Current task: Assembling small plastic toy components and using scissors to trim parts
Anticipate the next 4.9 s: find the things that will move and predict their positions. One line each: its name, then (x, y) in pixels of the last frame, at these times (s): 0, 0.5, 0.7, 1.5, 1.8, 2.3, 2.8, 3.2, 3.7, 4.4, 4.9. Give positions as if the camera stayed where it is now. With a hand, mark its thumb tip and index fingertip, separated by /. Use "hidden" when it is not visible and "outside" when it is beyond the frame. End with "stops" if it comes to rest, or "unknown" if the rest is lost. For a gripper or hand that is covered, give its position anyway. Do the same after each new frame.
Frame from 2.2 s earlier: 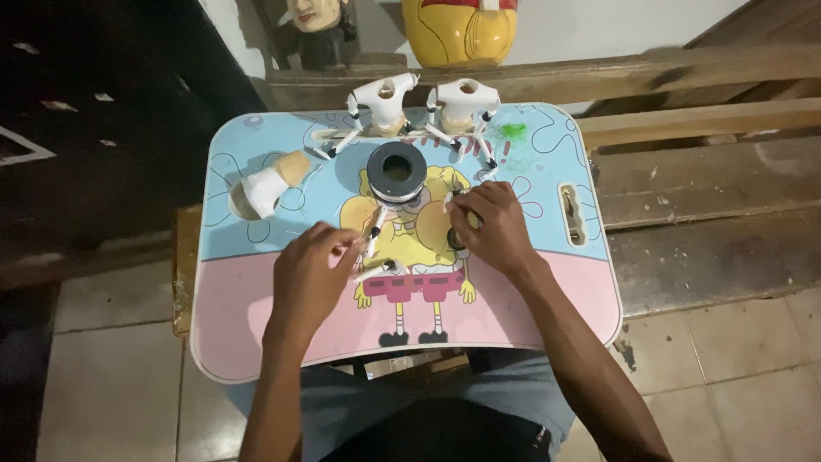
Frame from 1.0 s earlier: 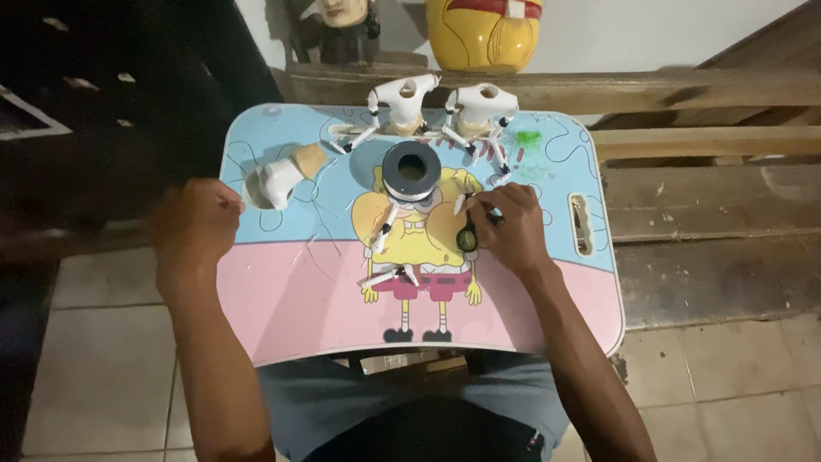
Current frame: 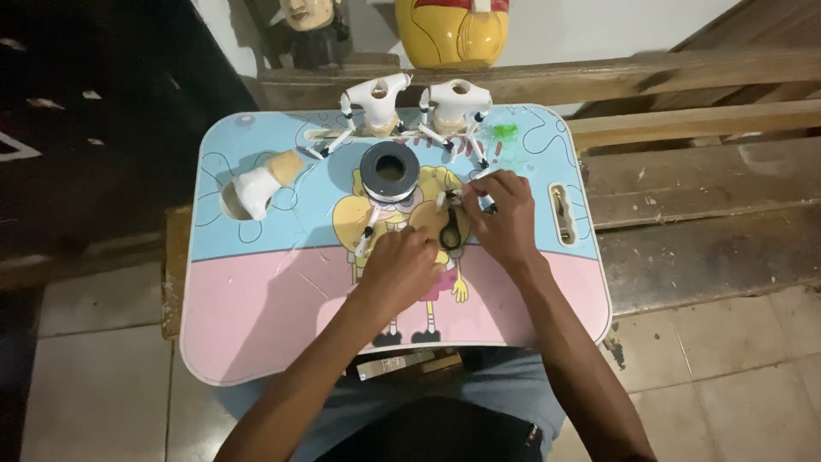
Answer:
white jointed puppet arm: (368, 231) (371, 224) (372, 222) (378, 209) (371, 230) (371, 229) (377, 218) (371, 235) (360, 263) stops
needle with white thread: hidden hidden (409, 200) hidden hidden hidden hidden hidden hidden (388, 177) (386, 197)
left hand: (438, 270)/(425, 258) (416, 221)/(410, 213) (409, 207)/(410, 199) (383, 214)/(387, 205) (371, 209)/(378, 205) (372, 205)/(374, 206) (388, 227)/(381, 210) (380, 235)/(383, 225) (380, 214)/(382, 209) (373, 183)/(376, 183) (408, 224)/(415, 222)
right hand: (467, 185)/(470, 190) (459, 188)/(457, 188) (412, 202)/(405, 190) (435, 184)/(432, 180) (428, 191)/(425, 185) (426, 192)/(421, 186) (425, 192)/(422, 187) (427, 192)/(422, 186) (424, 191)/(423, 186) (404, 215)/(399, 211) (387, 227)/(399, 224)

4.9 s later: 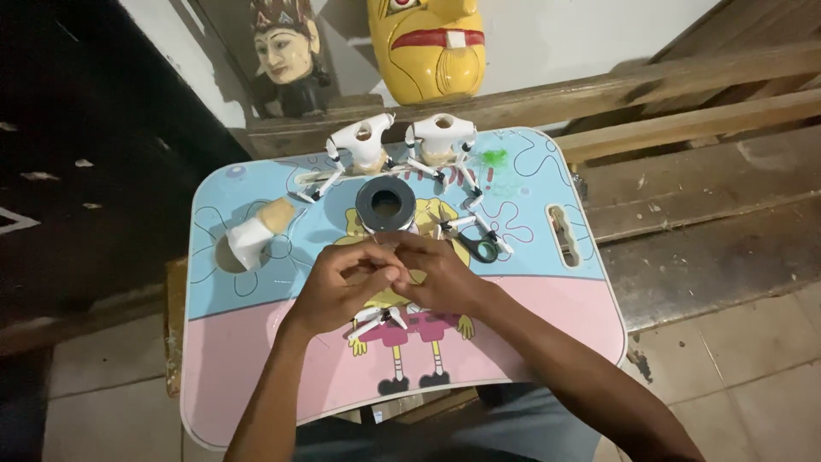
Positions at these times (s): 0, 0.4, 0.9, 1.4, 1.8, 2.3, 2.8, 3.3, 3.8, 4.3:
dark grey thread spool: (386, 207) (386, 207) (385, 211) (360, 209) stops
needle with white thread: (376, 241) hidden hidden hidden (393, 230) (399, 238) (390, 229) (387, 228) (389, 230) (396, 235)
left hand: (400, 269)/(407, 266) (374, 254)/(384, 244) (367, 247)/(376, 226) (381, 238)/(382, 227) (378, 232)/(379, 230) (391, 243)/(391, 238) (380, 236)/(381, 231) (375, 233)/(376, 227) (376, 233)/(378, 231) (384, 240)/(387, 233)
right hand: (379, 272)/(392, 267) (384, 274)/(380, 271) (401, 254)/(399, 251) (400, 249)/(401, 246) (415, 230)/(411, 224) (406, 236)/(405, 233) (445, 214)/(440, 213) (444, 213)/(442, 215) (440, 216)/(439, 220) (420, 233)/(420, 233)

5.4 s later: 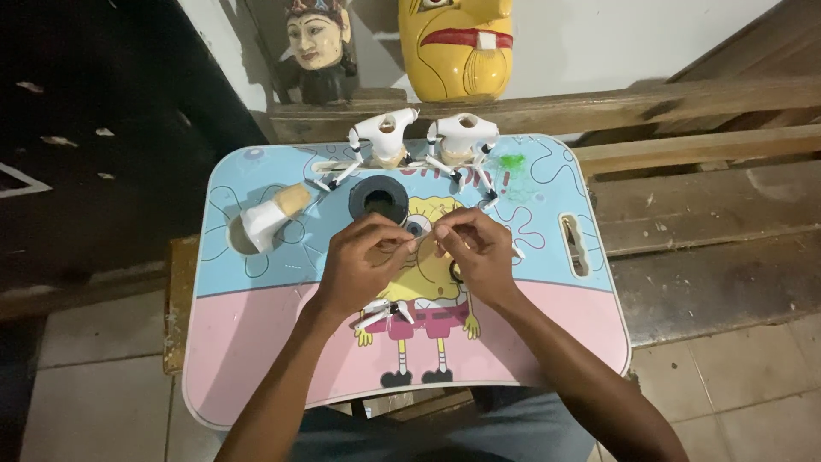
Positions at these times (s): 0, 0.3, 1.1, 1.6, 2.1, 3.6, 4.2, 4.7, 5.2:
white jointed puppet arm: (369, 307) (369, 307) (369, 307) (355, 307) (377, 290) (447, 218) (446, 221) (438, 224) (439, 226)
needle with white thread: (421, 236) (412, 236) (380, 225) (361, 221) (366, 223) (392, 243) (396, 238) (412, 243) (408, 241)
left hand: (408, 243)/(411, 244) (407, 247)/(401, 255) (400, 231)/(390, 219) (378, 216)/(377, 209) (383, 218)/(381, 214) (403, 240)/(403, 241) (403, 237)/(410, 229) (413, 250)/(415, 239) (414, 250)/(415, 243)
right hand: (439, 229)/(437, 229) (432, 234)/(431, 231) (443, 221)/(440, 221) (376, 302)/(371, 289) (386, 290)/(383, 280) (428, 230)/(427, 235) (430, 236)/(429, 235) (421, 244)/(420, 239) (419, 244)/(420, 238)

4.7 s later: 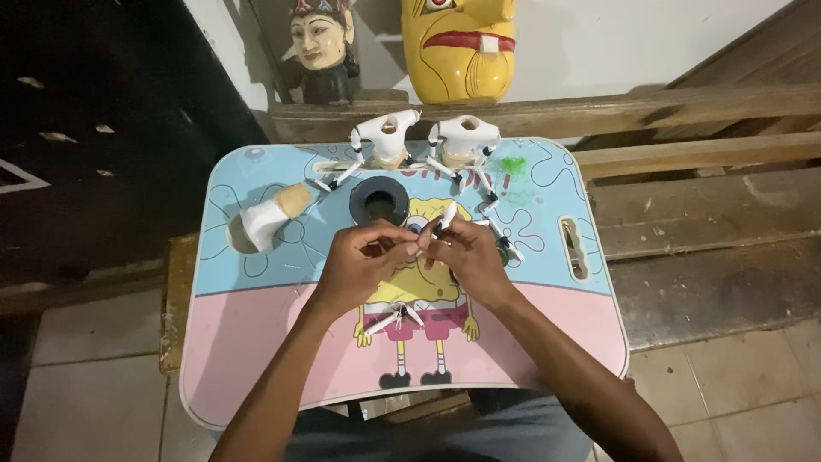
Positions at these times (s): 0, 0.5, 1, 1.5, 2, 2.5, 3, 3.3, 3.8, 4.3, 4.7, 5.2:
white jointed puppet arm: (440, 225) (441, 227) (442, 227) (453, 222) (451, 237) (449, 243) (444, 241) (447, 237) (447, 237) (423, 230) (418, 234) (408, 245)
needle with white thread: (413, 244) (410, 242) (406, 239) (403, 237) (402, 237) (403, 236) (402, 235) (402, 233) (398, 231) (400, 223) (400, 226) hidden
left hand: (414, 251)/(417, 239) (415, 250)/(416, 243) (411, 250)/(412, 243) (404, 244)/(404, 243) (401, 242)/(400, 243) (403, 243)/(398, 245) (403, 243)/(399, 245) (403, 237)/(397, 239) (393, 234)/(381, 240) (392, 231)/(392, 225) (398, 233)/(401, 219) (393, 238)/(399, 218)
right hand: (422, 245)/(421, 240) (420, 244)/(421, 238) (420, 243)/(420, 236) (432, 233)/(437, 215) (420, 237)/(430, 226) (424, 236)/(426, 234) (419, 237)/(421, 232) (427, 232)/(426, 226) (426, 237)/(425, 224) (424, 237)/(426, 203) (420, 242)/(416, 229) (408, 255)/(410, 224)

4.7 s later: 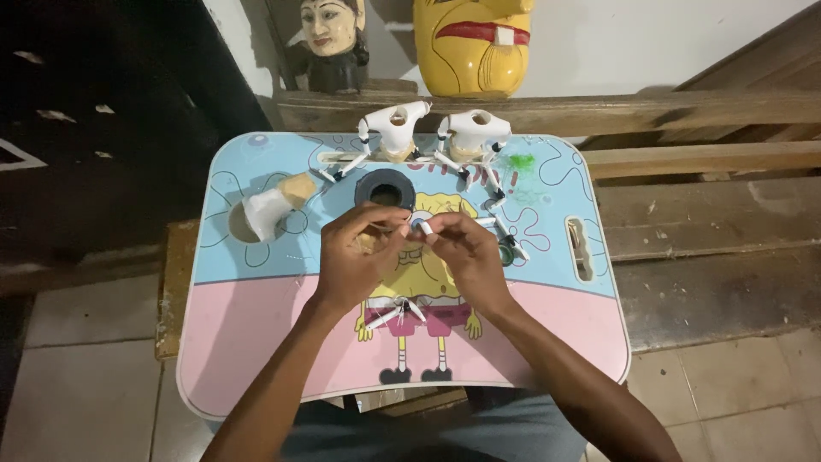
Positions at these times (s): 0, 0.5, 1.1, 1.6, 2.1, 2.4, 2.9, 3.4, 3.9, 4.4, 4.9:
white jointed puppet arm: (427, 231) (417, 241) (417, 242) (415, 233) (415, 234) (415, 236) (415, 235) (416, 238) (417, 238) (421, 237) (428, 253)
right hand: (427, 239)/(424, 226) (415, 252)/(417, 220) (415, 251)/(417, 224) (417, 245)/(412, 227) (417, 242)/(411, 226) (419, 243)/(411, 227) (417, 246)/(411, 227) (415, 249)/(414, 234) (416, 250)/(417, 234) (418, 247)/(421, 231) (425, 239)/(424, 229)

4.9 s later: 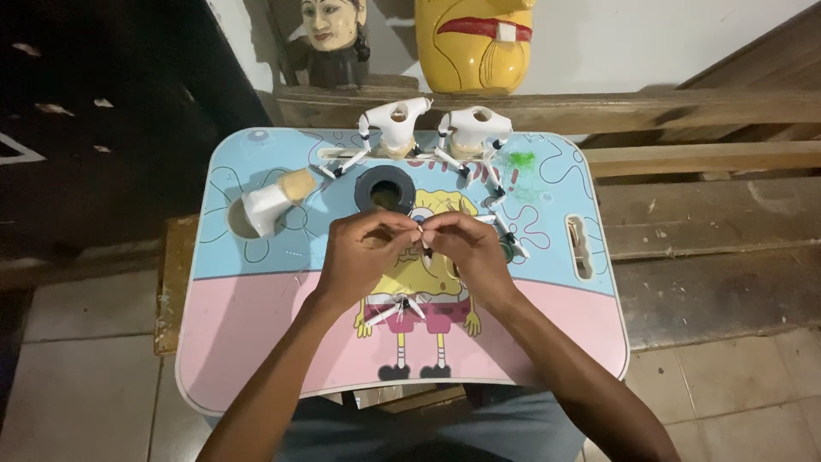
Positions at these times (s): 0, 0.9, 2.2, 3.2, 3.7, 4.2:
white jointed puppet arm: (427, 250) (457, 247) (454, 243) stops
needle with white thread: (418, 231) (370, 284) (408, 234) (417, 236) stops
left hand: (415, 236)/(417, 225) (378, 310)/(384, 306) (396, 241)/(402, 233) (405, 240)/(409, 231) stops
right hand: (425, 236)/(424, 226) (449, 216)/(446, 219) (451, 221)/(448, 223) stops

